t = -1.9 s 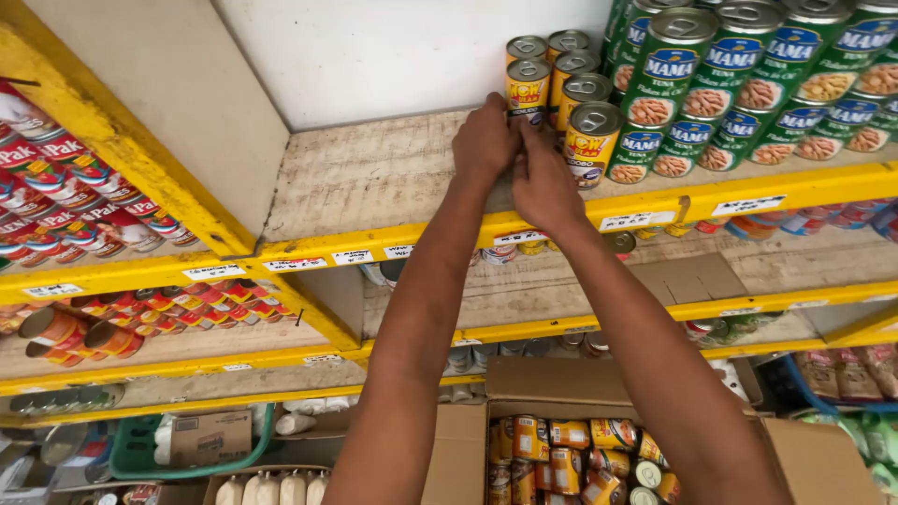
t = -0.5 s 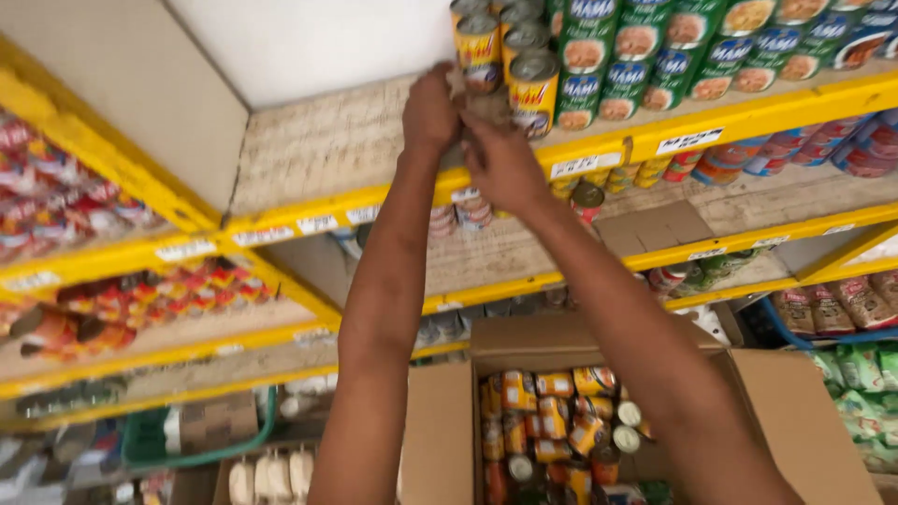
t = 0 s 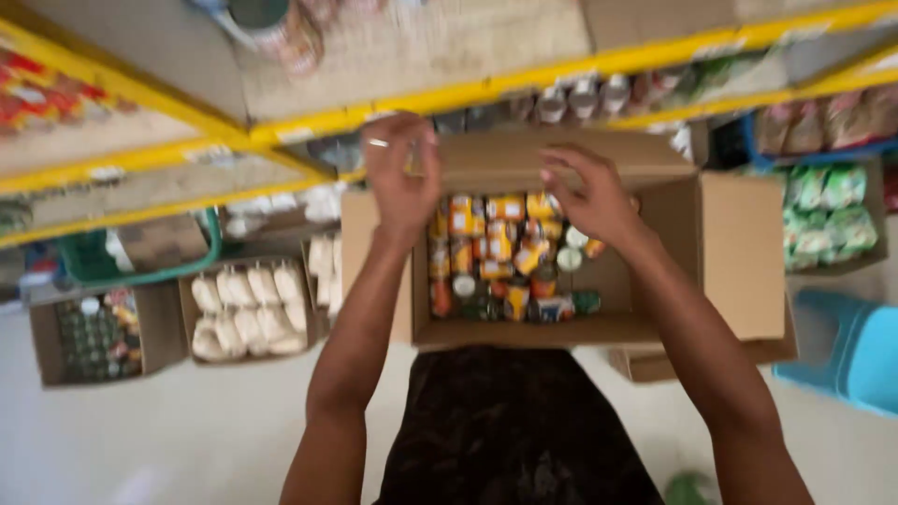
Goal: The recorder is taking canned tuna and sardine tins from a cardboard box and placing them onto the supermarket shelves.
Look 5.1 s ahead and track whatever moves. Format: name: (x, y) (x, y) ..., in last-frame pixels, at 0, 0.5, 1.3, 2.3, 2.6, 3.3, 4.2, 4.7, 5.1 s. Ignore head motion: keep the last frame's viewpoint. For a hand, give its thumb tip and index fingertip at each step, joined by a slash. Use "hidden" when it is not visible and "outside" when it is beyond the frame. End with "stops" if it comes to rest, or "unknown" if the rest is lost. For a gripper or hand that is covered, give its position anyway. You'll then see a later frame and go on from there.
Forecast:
yellow Wow Ulam can: (516, 300) (516, 300) hidden (518, 244) (502, 163) outside outside outside outside
left hand: (426, 137)/(426, 132) (504, 277)/(500, 271) (513, 285)/(502, 272) (497, 249)/(493, 234) (479, 185)/(476, 152) outside outside outside outside
right hand: (541, 177)/(540, 154) (556, 253)/(557, 239) (532, 284)/(526, 268) (531, 252)/(516, 237) (519, 175)/(518, 133) outside outside outside outside

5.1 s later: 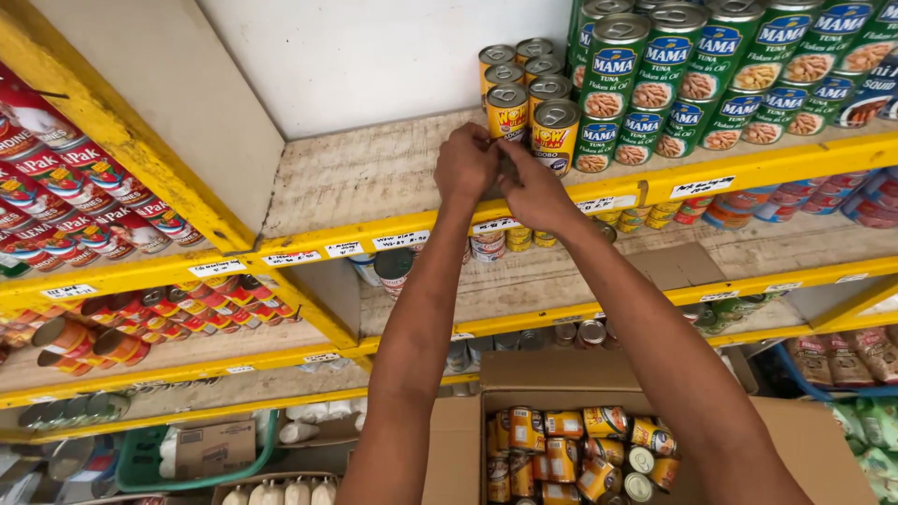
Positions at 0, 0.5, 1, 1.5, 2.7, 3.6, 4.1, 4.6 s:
orange can: outside outside outside outside outside (585, 489) (607, 488) (607, 499)
left hand: (497, 146)/(487, 140) (480, 129)/(471, 126) (549, 391)/(548, 381) outside outside outside outside (592, 497)/outside
right hand: (505, 179)/(502, 139) (516, 191)/(505, 166) (619, 404)/(612, 393) outside (636, 481)/(644, 477) (593, 493)/(604, 487) outside/(618, 477) outside/(607, 490)

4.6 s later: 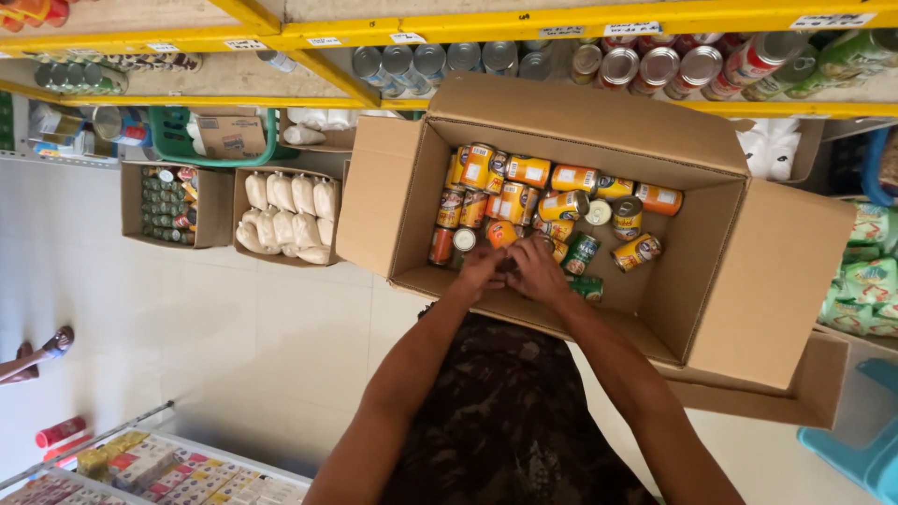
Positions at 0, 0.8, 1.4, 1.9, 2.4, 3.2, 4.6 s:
yellow Wow Ulam can: (563, 206) (561, 207) (556, 226) (548, 233) (508, 234) outside outside
orange can: (517, 254) (514, 266) (506, 272) stops
left hand: (504, 250)/(501, 254) (501, 260)/(504, 260) (497, 266)/(501, 263) (506, 252)/(511, 251) (492, 223)/(500, 224) outside outside
right hand: (511, 278)/(509, 250) (570, 227)/(574, 188) (557, 243)/(564, 246) (559, 239)/(564, 229) (533, 225)/(526, 214) outside outside

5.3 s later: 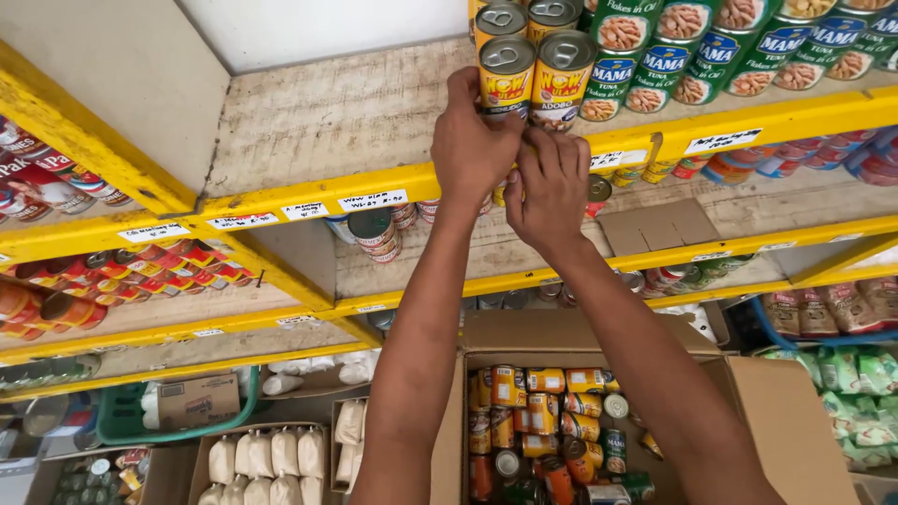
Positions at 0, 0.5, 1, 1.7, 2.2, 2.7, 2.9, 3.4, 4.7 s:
yellow Wow Ulam can: (505, 79) (504, 84) hidden hidden hidden hidden hidden hidden (503, 48)
yellow Wow Ulam can: (507, 386) (507, 386) (507, 386) (493, 370) (515, 410) (521, 454) (536, 471) (535, 408) (401, 15)
left hand: (516, 111)/(477, 72) (516, 118)/(476, 77) (441, 260)/(406, 249) (501, 381)/(474, 352) (510, 412)/(504, 398) (510, 438)/(518, 444) (531, 454)/(535, 450) (533, 409)/(529, 397) (415, 55)/(380, 35)
right hand: (512, 173)/(517, 140) (509, 180)/(520, 144) (548, 273)/(553, 257) (585, 470)/(582, 445) (595, 472)/(593, 466) (571, 462)/(572, 442) (548, 483)/(537, 453) (549, 410)/(541, 402) (423, 60)/(421, 31)

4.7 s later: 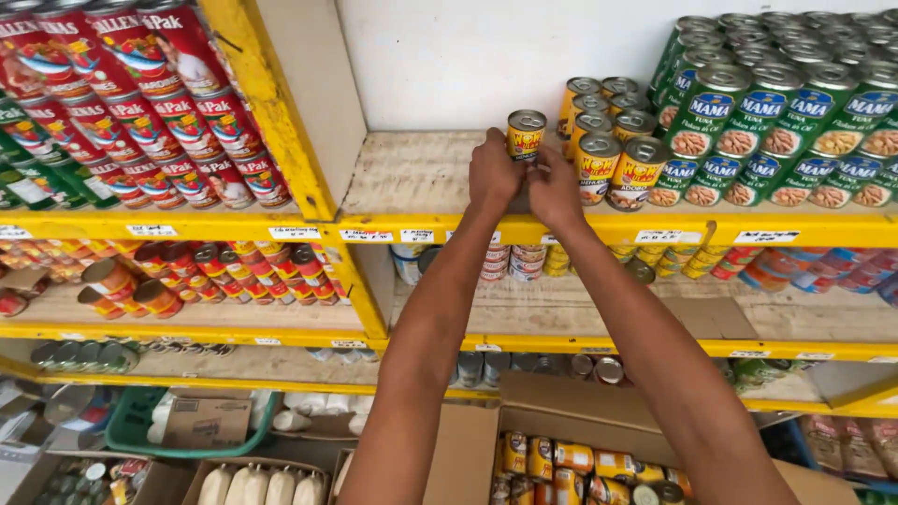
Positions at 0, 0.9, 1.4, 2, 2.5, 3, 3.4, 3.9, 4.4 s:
yellow Wow Ulam can: (525, 137) (545, 101) (545, 98) (541, 75) stops
yellow Wow Ulam can: (522, 463) (522, 463) (522, 463) (522, 463) (522, 463) (522, 463) (518, 466) (526, 474) outside
left hand: (527, 165)/(503, 147) (535, 122)/(524, 119) (537, 127)/(525, 120) (529, 226)/(521, 209) outside (526, 495)/(502, 483) (524, 489)/(495, 466) outside/(514, 502) outside
right hand: (532, 169)/(534, 149) (543, 109)/(535, 113) (548, 106)/(533, 111) (548, 284)/(549, 247) outside outside outside outside outside

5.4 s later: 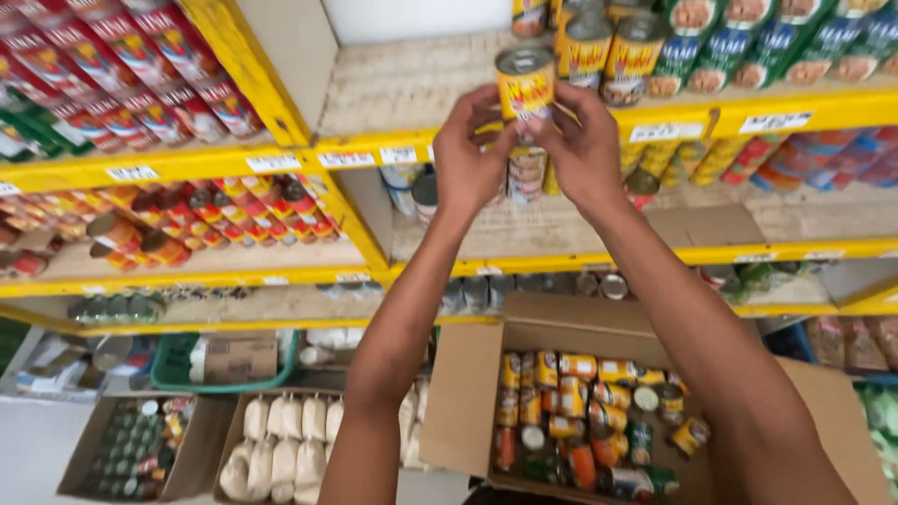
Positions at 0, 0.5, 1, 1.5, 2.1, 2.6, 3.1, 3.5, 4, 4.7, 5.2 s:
yellow Wow Ulam can: (526, 91) (507, 38) (521, 5) outside outside outside hidden hidden hidden hidden hidden
yellow Wow Ulam can: (547, 369) (547, 369) (547, 369) (547, 369) (547, 369) (547, 369) (547, 369) (547, 369) (547, 369) (545, 360) (550, 403)
left hand: (520, 126)/(499, 89) (495, 71)/(487, 48) (509, 43)/(501, 38) (524, 38)/(504, 21) stops
right hand: (533, 125)/(551, 89) (513, 94)/(526, 50) (518, 76)/(521, 29) (524, 71)/(527, 20) (520, 70)/(528, 18) (532, 67)/(533, 27) (547, 230)/(545, 204) (591, 408)/(585, 396) (592, 445)/(592, 435) (563, 410)/(554, 380) (568, 442)/(562, 414)

